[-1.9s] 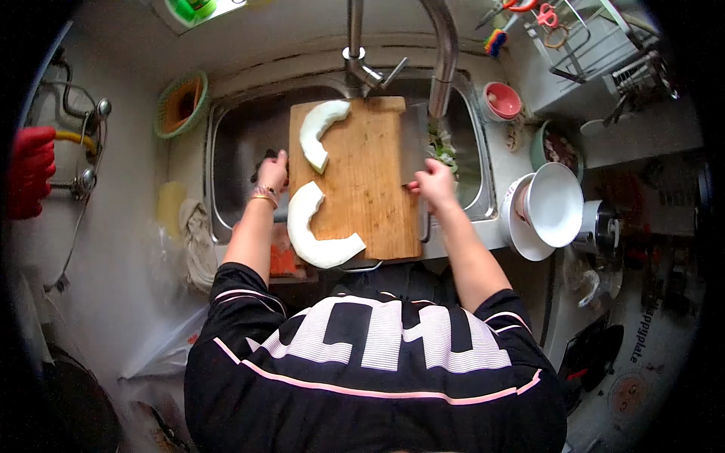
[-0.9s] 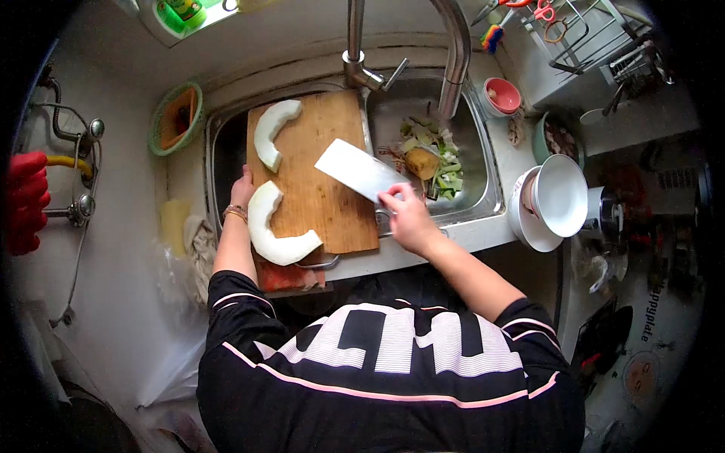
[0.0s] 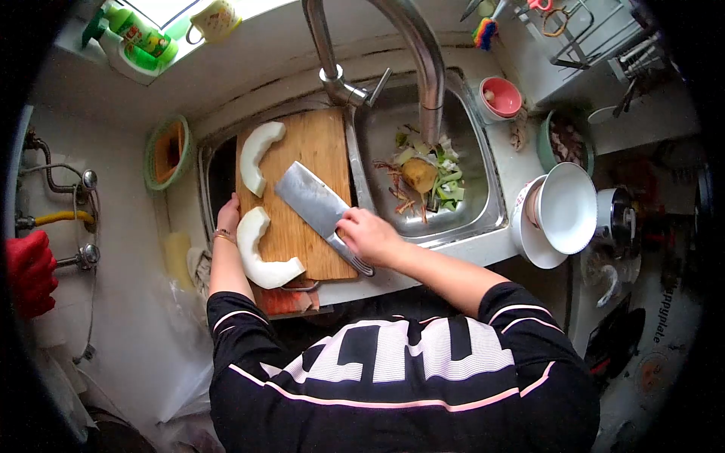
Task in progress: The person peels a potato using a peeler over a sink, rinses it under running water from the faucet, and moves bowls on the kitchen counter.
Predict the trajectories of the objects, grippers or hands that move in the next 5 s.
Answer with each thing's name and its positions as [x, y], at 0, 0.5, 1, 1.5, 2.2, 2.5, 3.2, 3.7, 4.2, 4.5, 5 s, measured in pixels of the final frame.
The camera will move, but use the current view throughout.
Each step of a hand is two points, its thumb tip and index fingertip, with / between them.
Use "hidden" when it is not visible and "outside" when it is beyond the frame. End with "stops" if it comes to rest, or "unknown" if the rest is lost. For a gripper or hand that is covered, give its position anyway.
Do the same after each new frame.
large cut potato: [419, 174] [417, 174] [411, 184] [391, 180] [372, 193] [388, 205] [373, 211] [417, 185] [444, 155] [408, 157] [412, 176]
long flat metal peeler: hidden hidden hidden hidden hidden hidden [401, 163] [430, 142] [460, 120] [418, 111] [407, 102]
left hand: [233, 194]/[246, 196] [232, 188]/[237, 192] [401, 166]/[392, 176] [386, 156]/[401, 157] [345, 175]/[378, 174] [365, 191]/[392, 187] [340, 194]/[375, 191] [390, 163]/[423, 167] [417, 127]/[449, 128] [384, 142]/[410, 140] [392, 163]/[415, 161]
right hand: [347, 236]/[345, 227] [422, 187]/[425, 169] [404, 181]/[415, 168] [431, 194]/[440, 188] [451, 187]/[446, 175] [413, 108]/[412, 108] [410, 150]/[409, 147] [435, 137]/[424, 131] [457, 117]/[458, 113] [418, 114]/[415, 111] [394, 76]/[391, 72]

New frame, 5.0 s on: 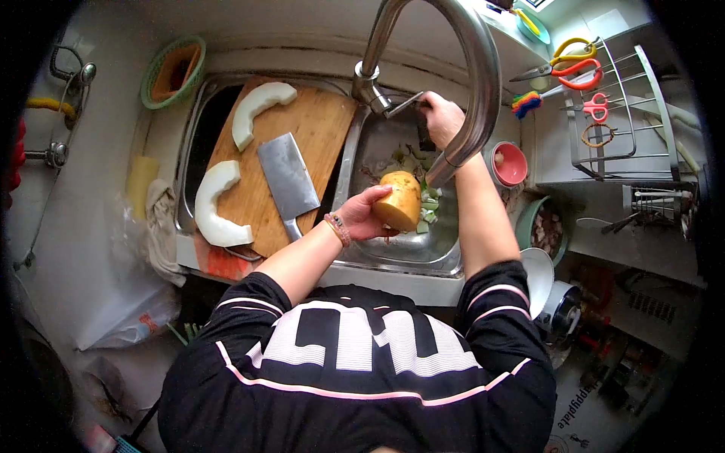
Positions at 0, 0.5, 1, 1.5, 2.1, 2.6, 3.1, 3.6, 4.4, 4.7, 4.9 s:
large cut potato: [398, 200] [403, 220] [408, 235] [389, 224] [383, 224] [382, 225] [378, 225] [381, 235] [381, 231] [382, 239] [386, 237]
long flat metal peeler: [426, 131] [439, 214] [426, 231] [410, 232] [407, 225] [403, 231] [398, 220] [460, 229] [421, 219] [430, 207] [452, 195]
left hand: [388, 185]/[408, 190] [396, 205]/[415, 209] [414, 246]/[419, 220] [398, 245]/[396, 209] [394, 242]/[389, 210] [394, 246]/[383, 208] [390, 230]/[387, 207] [371, 219]/[390, 217] [380, 206]/[400, 224] [376, 216]/[403, 228] [368, 213]/[410, 225]
right hand: [426, 103]/[426, 97] [461, 197]/[475, 184] [442, 209]/[458, 191] [439, 201]/[442, 201] [443, 198]/[443, 192] [428, 200]/[430, 200] [436, 205]/[440, 181] [439, 234]/[447, 218] [411, 221]/[412, 214] [429, 201]/[422, 201] [444, 190]/[448, 197]

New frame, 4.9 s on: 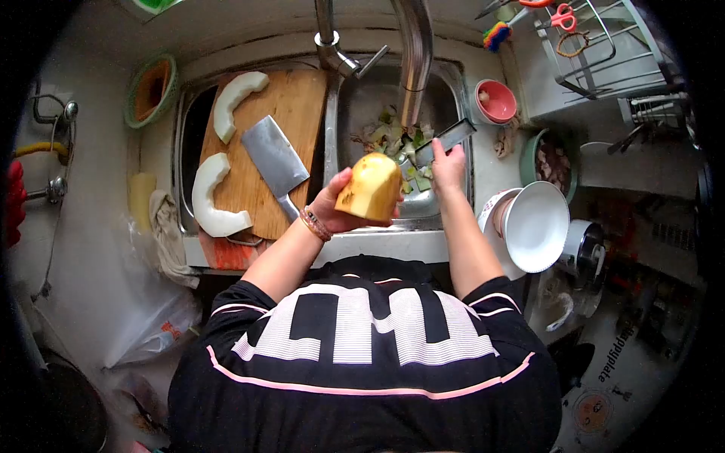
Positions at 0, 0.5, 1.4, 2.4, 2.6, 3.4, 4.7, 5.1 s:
large cut potato: [370, 188] [377, 176] [385, 184] [382, 182] [384, 192] [382, 180] [375, 170] [376, 174]
long flat metal peeler: [442, 143] [411, 159] [469, 139] [417, 150] [450, 138] [420, 151] [408, 166] [427, 155]
left hand: [344, 166]/[396, 174] [364, 153]/[391, 163] [378, 169]/[399, 171] [376, 165]/[396, 163] [365, 182]/[397, 169] [370, 164]/[392, 164] [384, 173]/[382, 160] [362, 153]/[382, 160]
right hand: [433, 138]/[439, 146] [401, 161]/[400, 153] [456, 133]/[458, 135] [413, 143]/[409, 144] [442, 131]/[445, 139] [415, 144]/[415, 145] [397, 172]/[401, 161] [422, 150]/[422, 155]

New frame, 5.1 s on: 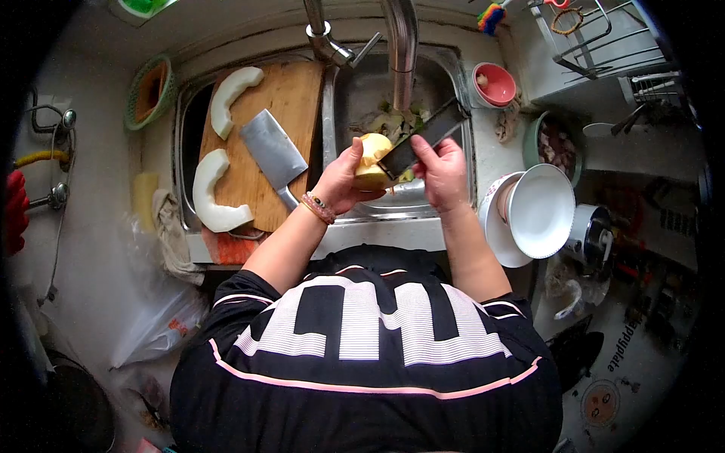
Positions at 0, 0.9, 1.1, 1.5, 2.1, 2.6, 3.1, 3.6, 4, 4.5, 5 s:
long flat metal peeler: [424, 139] [455, 119] [444, 116] [418, 130] [418, 123] [410, 138] [436, 119] [415, 132] [444, 123] [413, 137] [415, 130]
left hand: [357, 140]/[379, 147] [340, 153]/[376, 152] [338, 138]/[372, 142] [361, 157]/[376, 149] [366, 167]/[375, 155] [361, 153]/[377, 146] [364, 168]/[375, 151] [370, 182]/[374, 149] [351, 159]/[372, 145] [358, 157]/[381, 154] [353, 169]/[378, 155]
right hand: [418, 135]/[418, 139] [447, 112]/[450, 123] [439, 110]/[441, 115] [410, 124]/[414, 129] [410, 119]/[415, 124] [399, 140]/[402, 136] [432, 113]/[435, 117] [410, 127]/[413, 134] [432, 122]/[438, 126] [402, 136]/[403, 134] [410, 124]/[412, 129]

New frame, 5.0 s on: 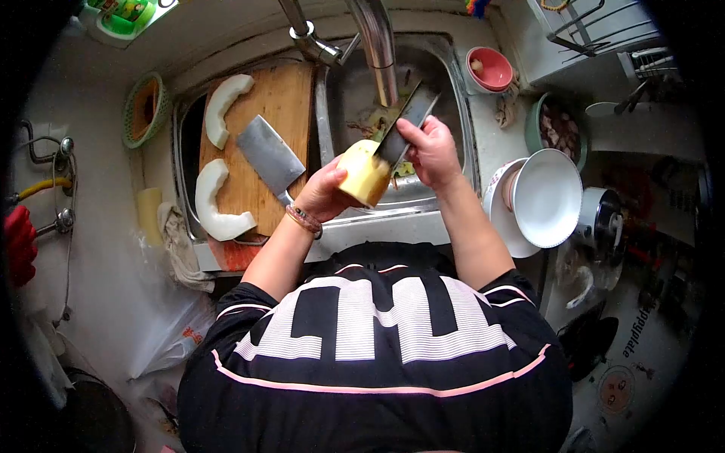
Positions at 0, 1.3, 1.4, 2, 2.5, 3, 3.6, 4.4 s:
large cut potato: [364, 173] [359, 159] [360, 158] [361, 163] [366, 163] [368, 173] [375, 181] [342, 144]
long flat metal peeler: [407, 125] [426, 120] [406, 129] [427, 111] [411, 130] [401, 141] [452, 124] [402, 128]
left hand: [345, 172]/[372, 153] [331, 148]/[371, 149] [335, 146]/[371, 147] [328, 157]/[374, 152] [328, 153]/[375, 152] [350, 157]/[382, 163] [349, 167]/[391, 167] [315, 128]/[359, 129]
right hand: [401, 119]/[404, 124] [420, 115]/[423, 118] [397, 127]/[397, 123] [423, 104]/[428, 112] [412, 119]/[407, 119] [392, 145]/[389, 137] [439, 121]/[441, 129] [389, 133]/[393, 128]

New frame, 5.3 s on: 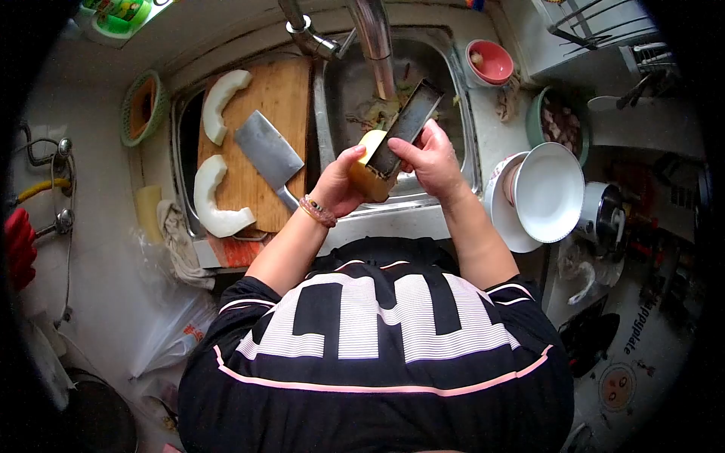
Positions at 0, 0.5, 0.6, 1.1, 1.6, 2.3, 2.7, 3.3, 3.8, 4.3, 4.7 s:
large cut potato: [373, 165] [370, 167] [366, 163] [367, 167] [367, 179] [352, 158] [331, 164] [330, 143] [369, 117] [380, 123] [354, 143]
long flat metal peeler: [404, 128] [432, 112] [404, 125] [417, 128] [444, 130] [385, 100] [349, 84] [400, 123] [441, 134] hidden hidden
left hand: [359, 145]/[388, 149] [356, 147]/[376, 142] [355, 144]/[373, 140] [340, 148]/[380, 146] [359, 199]/[376, 143] [338, 155]/[363, 146] [318, 162]/[336, 150] [300, 136]/[341, 125] [341, 102]/[378, 95] [389, 126]/[384, 116] [328, 128]/[367, 129]
right hand: [392, 139]/[397, 123] [416, 116]/[424, 114] [391, 135]/[397, 119] [410, 130]/[411, 128] [428, 128]/[434, 130] [366, 52]/[355, 37] [371, 93]/[363, 88] [377, 126]/[379, 121] [429, 136]/[433, 135] [377, 62]/[377, 59] [391, 49]/[388, 53]

